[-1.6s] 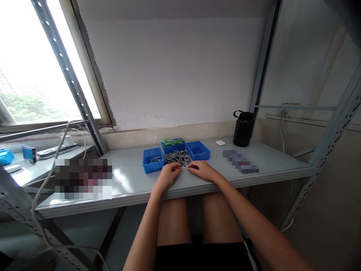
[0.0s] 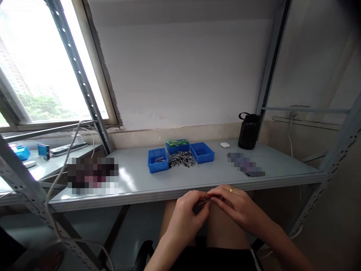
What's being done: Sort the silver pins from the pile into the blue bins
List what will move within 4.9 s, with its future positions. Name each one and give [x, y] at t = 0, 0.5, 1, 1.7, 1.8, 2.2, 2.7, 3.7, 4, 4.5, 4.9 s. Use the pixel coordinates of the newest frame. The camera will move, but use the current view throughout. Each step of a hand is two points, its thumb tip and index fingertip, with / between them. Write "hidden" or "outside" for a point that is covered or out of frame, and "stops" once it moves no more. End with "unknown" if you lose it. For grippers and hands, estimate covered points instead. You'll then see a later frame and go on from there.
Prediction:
silver rivet pin: [205, 201] [218, 215] [227, 220] [224, 221] [224, 220] [222, 222] [217, 230] [219, 218] [220, 214] [220, 217] [220, 219]
left hand: [207, 203]/[212, 202] [213, 217]/[221, 217] [213, 224]/[219, 230] [206, 224]/[213, 232] [207, 223]/[213, 229] [208, 228]/[213, 235] [219, 233]/[226, 236] [215, 223]/[221, 222] [208, 219]/[216, 221] [207, 219]/[214, 223] [208, 222]/[216, 226]
right hand: [215, 199]/[207, 198] [228, 219]/[219, 219] [243, 222]/[234, 220] [241, 223]/[231, 221] [242, 222]/[232, 222] [238, 225]/[228, 226] [231, 234]/[223, 238] [236, 219]/[225, 218] [237, 215]/[227, 214] [238, 222]/[225, 221] [236, 220]/[227, 221]

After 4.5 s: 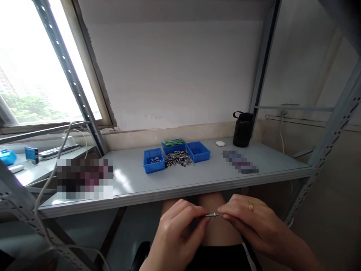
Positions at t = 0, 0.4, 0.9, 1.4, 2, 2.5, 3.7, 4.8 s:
silver rivet pin: [215, 215] [215, 216] [215, 216] [214, 223] [219, 220] [220, 222] [214, 219] [212, 220]
left hand: [202, 218]/[210, 221] [204, 221]/[211, 224] [205, 221]/[211, 223] [212, 227]/[217, 230] [208, 225]/[211, 229] [207, 226]/[214, 228] [210, 223]/[215, 224] [210, 223]/[218, 225]
right hand: [232, 218]/[220, 219] [230, 217]/[222, 219] [230, 221]/[221, 221] [229, 225]/[219, 226] [233, 221]/[225, 222] [234, 223]/[225, 224] [227, 221]/[216, 217] [228, 219]/[216, 218]

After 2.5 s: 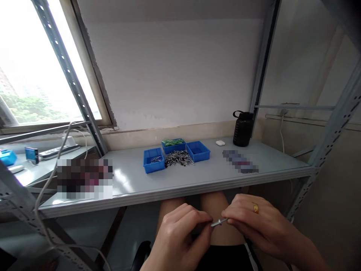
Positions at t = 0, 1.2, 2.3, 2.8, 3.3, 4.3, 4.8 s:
silver rivet pin: [219, 222] [213, 219] [211, 219] [214, 211] [207, 207] [185, 163] hidden
left hand: [206, 226]/[214, 228] [209, 222]/[214, 224] [209, 223]/[217, 225] [204, 217]/[208, 216] [198, 210]/[202, 210] [181, 166]/[181, 165] [186, 167]/[185, 163]
right hand: [234, 222]/[224, 223] [226, 220]/[215, 217] [228, 219]/[215, 217] [229, 212]/[220, 211] [222, 221]/[213, 221] [186, 167]/[187, 163] [188, 168]/[189, 164]

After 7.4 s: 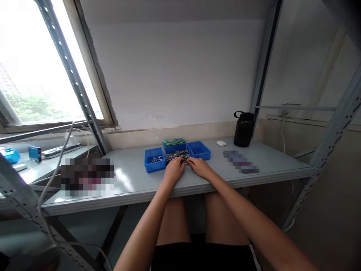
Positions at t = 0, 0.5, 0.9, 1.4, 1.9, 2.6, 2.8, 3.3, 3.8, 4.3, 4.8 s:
right hand: [186, 166]/[187, 163] [186, 168]/[186, 165] [186, 164]/[186, 160] [186, 164]/[187, 162] [186, 162]/[186, 158] [185, 162]/[185, 160] [188, 159]/[187, 154] [195, 155]/[198, 146] [192, 156]/[192, 151] [187, 166]/[187, 162] [187, 165]/[188, 162]

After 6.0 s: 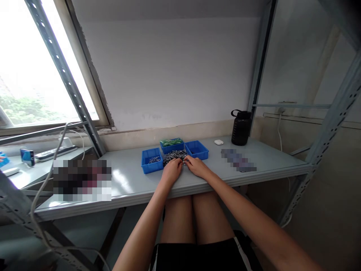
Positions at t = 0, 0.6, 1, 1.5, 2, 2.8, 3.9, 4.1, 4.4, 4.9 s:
silver rivet pin: hidden [184, 162] [184, 162] [187, 170] [201, 203] [208, 206] [204, 208] [205, 215] [205, 208] [206, 208]
left hand: [184, 165]/[183, 162] [184, 165]/[182, 162] [184, 164]/[183, 161] [186, 172]/[188, 173] [194, 205]/[199, 209] [197, 211]/[202, 213] [198, 215]/[201, 216] [204, 219]/[208, 220] [203, 213]/[207, 216] [200, 214]/[206, 214]
right hand: [184, 164]/[184, 161] [184, 164]/[184, 160] [183, 164]/[184, 162] [191, 171]/[188, 172] [206, 205]/[203, 207] [217, 206]/[213, 207] [218, 220]/[210, 219] [219, 226]/[210, 225] [211, 235]/[202, 229] [217, 220]/[208, 213]

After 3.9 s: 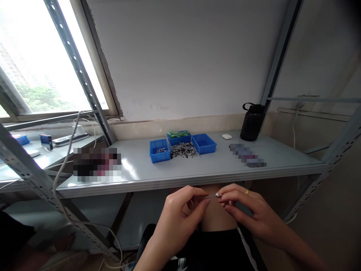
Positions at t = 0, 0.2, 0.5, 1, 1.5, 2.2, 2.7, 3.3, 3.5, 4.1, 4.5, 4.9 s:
silver rivet pin: [213, 196] [213, 203] [214, 197] [214, 197] [214, 206] [212, 204] [213, 203] [213, 205] [214, 206] [217, 200] [217, 201] [218, 204]
left hand: [207, 202]/[210, 203] [213, 206]/[216, 207] [211, 200]/[215, 203] [208, 201]/[213, 202] [214, 207]/[219, 210] [211, 207]/[218, 206] [207, 206]/[214, 206] [210, 208]/[215, 209] [210, 208]/[215, 207] [202, 203]/[208, 208] [202, 204]/[209, 208] [206, 206]/[213, 208]
right hand: [226, 208]/[218, 206] [227, 214]/[218, 212] [219, 221]/[209, 215] [225, 208]/[216, 201] [224, 206]/[218, 208] [223, 205]/[217, 207] [225, 204]/[221, 207] [224, 205]/[218, 209] [225, 206]/[220, 208] [230, 200]/[224, 202] [230, 201]/[224, 203] [227, 206]/[222, 209]

